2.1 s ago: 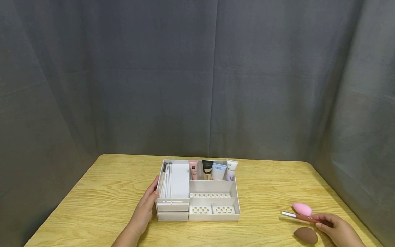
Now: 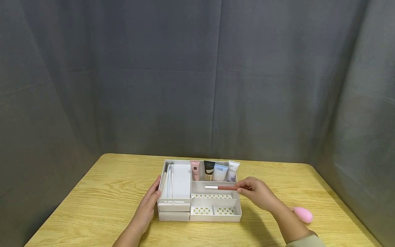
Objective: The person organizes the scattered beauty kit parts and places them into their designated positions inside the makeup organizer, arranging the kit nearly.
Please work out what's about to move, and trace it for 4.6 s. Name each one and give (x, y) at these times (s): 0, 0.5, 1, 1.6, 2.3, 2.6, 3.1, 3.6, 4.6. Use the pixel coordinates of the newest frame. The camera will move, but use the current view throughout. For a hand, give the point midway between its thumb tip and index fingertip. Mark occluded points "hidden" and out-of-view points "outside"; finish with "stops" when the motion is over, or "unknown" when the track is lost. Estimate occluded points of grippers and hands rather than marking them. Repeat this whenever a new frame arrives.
reddish-brown makeup pencil with white cap: (224, 188) (213, 190) (209, 193) (210, 195) (212, 196) (216, 197) hidden hidden hidden
right hand: (235, 185) (224, 187) (219, 189) (219, 191) (220, 194) (220, 196) (219, 193) (229, 187) (268, 196)

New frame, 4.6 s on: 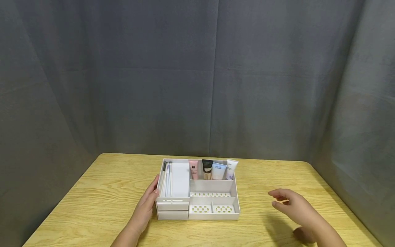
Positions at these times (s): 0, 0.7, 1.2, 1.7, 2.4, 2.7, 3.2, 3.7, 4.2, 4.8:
brown makeup sponge: (303, 235) (303, 235) (303, 235) (304, 235) (282, 217) (270, 209) (254, 199) (232, 197) (215, 200) (201, 205)
right hand: (267, 194) (290, 211) (294, 219) (294, 225) (275, 210) (264, 203) (250, 193) (230, 191) (214, 194) (201, 200)

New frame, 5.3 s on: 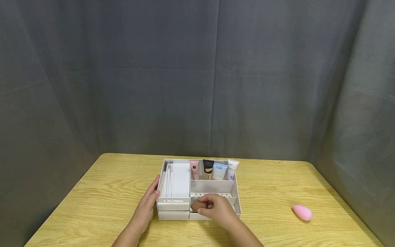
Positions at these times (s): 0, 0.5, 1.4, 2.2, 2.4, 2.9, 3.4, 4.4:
right hand: (199, 202) (198, 202) (209, 199) (241, 185) (252, 182) (272, 184) (288, 187) (293, 201)

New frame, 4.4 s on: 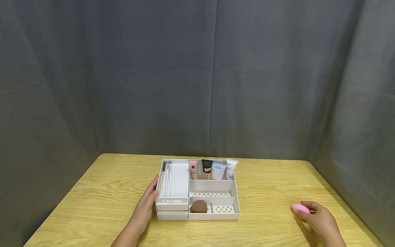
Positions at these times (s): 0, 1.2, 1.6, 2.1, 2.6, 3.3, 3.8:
pink makeup sponge: (301, 209) (275, 193) (262, 193) (243, 194) (230, 199) (222, 204) hidden
right hand: (292, 200) (268, 187) (257, 187) (240, 189) (227, 195) (220, 201) unknown

